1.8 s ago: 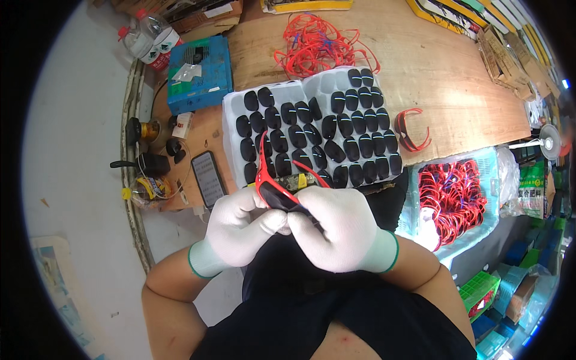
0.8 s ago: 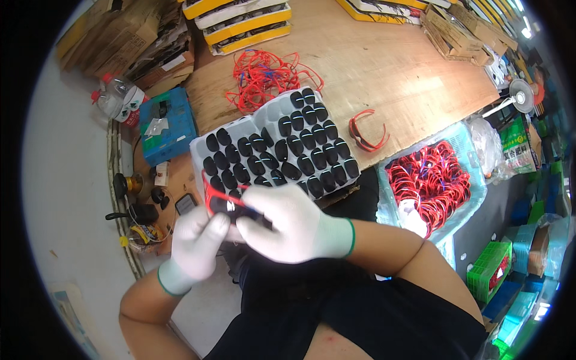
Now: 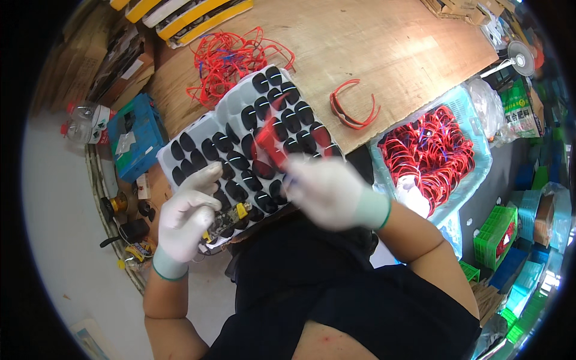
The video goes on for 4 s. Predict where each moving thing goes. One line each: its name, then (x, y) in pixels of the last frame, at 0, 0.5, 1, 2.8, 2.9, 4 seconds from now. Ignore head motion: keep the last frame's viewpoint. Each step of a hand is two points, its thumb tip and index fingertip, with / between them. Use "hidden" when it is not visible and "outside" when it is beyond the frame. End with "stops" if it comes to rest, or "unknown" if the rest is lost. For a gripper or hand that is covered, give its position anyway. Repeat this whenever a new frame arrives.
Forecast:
red and blue sunglasses: (281, 160) (334, 109) (337, 108) (341, 115) stops
red and blue sunglasses frame: hidden hidden (217, 94) (233, 229) stops
dark sunglass lens: (274, 76) (274, 76) (274, 76) (231, 245) stops
left hand: (211, 211)/(218, 209) (195, 112)/(202, 112) (215, 92)/(208, 96) (244, 251)/(244, 238) (245, 257)/(247, 244) (234, 253)/(236, 247)
right hand: (298, 189)/(291, 170) (330, 126)/(339, 116) (334, 126)/(342, 110) (249, 217)/(241, 222) (251, 221)/(240, 228) (254, 235)/(252, 236)

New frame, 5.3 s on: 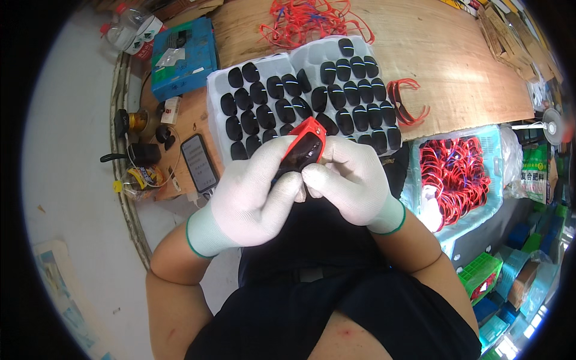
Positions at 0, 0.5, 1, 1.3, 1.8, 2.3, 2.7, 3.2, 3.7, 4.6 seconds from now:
red and blue sunglasses frame: (292, 153) (304, 159) (280, 128) (262, 110) (277, 106) (290, 136) (310, 146) (311, 152) (307, 160) (288, 117)
dark sunglass lens: (302, 153) (320, 171) hidden hidden hidden hidden hidden hidden hidden hidden
dark sunglass lens: (236, 77) (236, 77) (219, 79) (222, 89) (231, 115) (252, 166) (299, 156) (307, 167) (304, 175) (280, 129)
left hand: (292, 177)/(301, 142) (293, 193)/(311, 157) (222, 84)/(212, 70) (222, 80)/(219, 64) (198, 76)/(198, 79) (251, 156)/(244, 138) (281, 151)/(304, 143) (288, 158)/(310, 151) (284, 177)/(302, 166) (259, 118)/(279, 124)
right hand: (307, 174)/(304, 176) (321, 185)/(333, 123) (293, 182)/(299, 171) (276, 174)/(267, 120) (290, 176)/(286, 96) (287, 187)/(287, 154) (315, 175)/(306, 170) (333, 179)/(317, 184) (326, 185)/(318, 189) (295, 149)/(286, 149)

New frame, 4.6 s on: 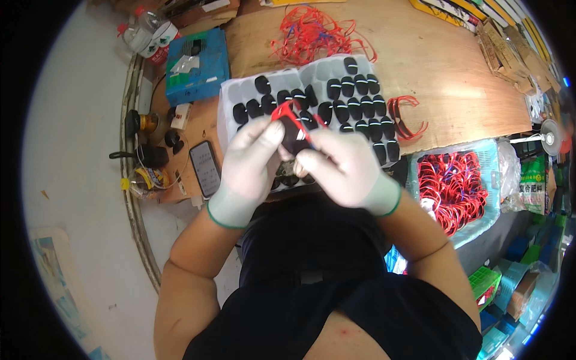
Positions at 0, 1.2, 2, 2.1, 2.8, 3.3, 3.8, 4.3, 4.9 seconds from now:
red and blue sunglasses frame: (301, 126) (330, 149) (322, 158) (332, 153) (415, 107) (395, 116) (399, 117) hidden hidden
red and blue sunglasses frame: hidden hidden hidden hidden hidden (294, 24) (289, 3) (263, 13) (233, 32)
red and blue sunglasses frame: hidden hidden hidden hidden hidden hidden (305, 34) (291, 39) (277, 41)
dark sunglass lens: (293, 137) (320, 156) (308, 165) (319, 160) hidden hidden hidden hidden hidden
left hand: (276, 126)/(292, 133) (313, 169)/(314, 178) (304, 184)/(322, 167) (320, 179)/(337, 162) (319, 40)/(330, 30) (289, 25)/(294, 16) (288, 4)/(292, 7) (263, 19)/(270, 10) (221, 13)/(233, 2)
right hand: (306, 155)/(298, 155) (334, 178)/(336, 169) (325, 188)/(332, 178) (335, 180)/(345, 168) (415, 117)/(415, 119) (387, 124)/(396, 130) (396, 117)/(402, 117) (355, 71)/(357, 65) (355, 65)/(357, 57)

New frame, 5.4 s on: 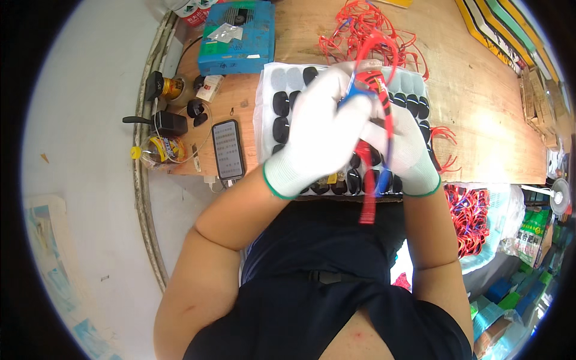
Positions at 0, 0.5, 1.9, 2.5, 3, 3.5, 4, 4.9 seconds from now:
red and blue sunglasses frame: (357, 88) (303, 175) (344, 186) (361, 208) (335, 206) (328, 182) (366, 203) (389, 189)
red and blue sunglasses frame: (378, 112) (400, 69) hidden hidden hidden hidden hidden hidden
dark sunglass lens: (411, 81) (410, 83) (374, 201) (374, 215) (350, 218) (349, 189) (380, 211) hidden
left hand: (358, 101)/(360, 91) (308, 185)/(312, 181) (349, 213)/(351, 196) (360, 234)/(366, 228) (333, 234)/(332, 235) (317, 200)/(329, 201) (361, 224)/(358, 223) (376, 222)/(391, 200)
right hand: (358, 126)/(353, 122) (394, 78)/(402, 75) (366, 205)/(376, 187) (395, 204)/(366, 202) (369, 201)/(351, 213) (375, 192)/(363, 209) (385, 211)/(376, 215) (390, 213)/(381, 214)

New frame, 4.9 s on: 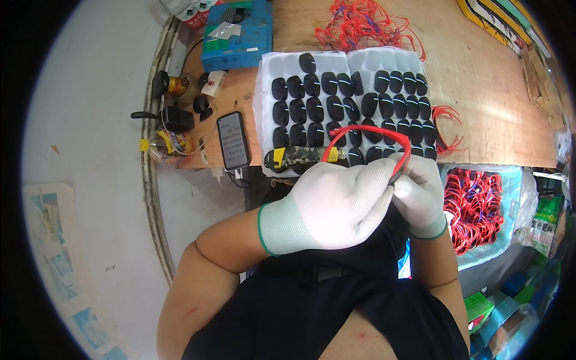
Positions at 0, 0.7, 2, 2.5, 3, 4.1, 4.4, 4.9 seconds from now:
red and blue sunglasses frame: (387, 155) (404, 121) (348, 151) (361, 159) (372, 149) (388, 187) (395, 174) (400, 156)
dark sunglass lens: (308, 63) (304, 58) (344, 162) (359, 172) (360, 151) (384, 189) (392, 175) (397, 158)
left hand: (377, 190)/(390, 164) (312, 66)/(296, 53) (327, 149)/(339, 150) (343, 168)/(348, 165) (352, 169)/(347, 174) (378, 195)/(384, 188) (381, 175)/(378, 178) (379, 154)/(385, 150)
right hand: (392, 182)/(383, 184) (407, 177)/(412, 130) (358, 176)/(357, 184) (367, 190)/(369, 191) (367, 177)/(367, 174) (391, 207)/(412, 202) (391, 191)/(411, 202) (407, 172)/(410, 170)

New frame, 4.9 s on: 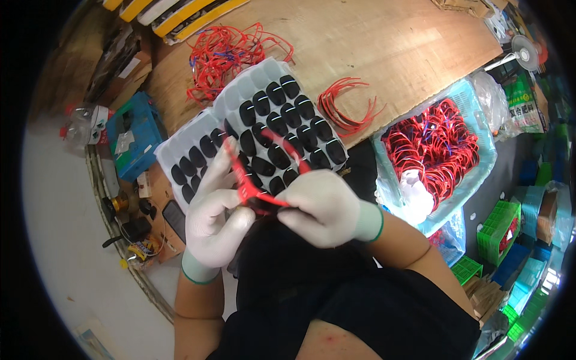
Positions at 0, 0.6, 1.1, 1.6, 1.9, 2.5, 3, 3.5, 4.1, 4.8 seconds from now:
red and blue sunglasses frame: (270, 198) (338, 107) (351, 94) (345, 109) stops
red and blue sunglasses frame: hidden hidden (205, 82) (157, 108) (141, 167) (212, 222) (227, 242) (240, 223) (258, 236) (231, 246)
dark sunglass lens: (231, 130) (231, 130) (231, 130) (231, 130) (231, 130) (231, 130) (233, 123) (259, 226) (268, 235) (234, 245)
left hand: (246, 211)/(250, 204) (184, 99)/(192, 85) (200, 86)/(199, 81) (153, 118)/(162, 107) (138, 180)/(142, 164) (214, 235)/(206, 220) (229, 252)/(224, 242) (245, 235)/(235, 213) (264, 253)/(275, 245) (232, 262)/(242, 239)
right hand: (288, 206)/(292, 202) (339, 107)/(343, 112) (355, 99)/(355, 97) (344, 109)/(344, 109) (342, 104)/(345, 103) (244, 127)/(245, 115) (242, 120)/(239, 110) (260, 226)/(245, 195) (279, 223)/(268, 234) (253, 255)/(238, 245)

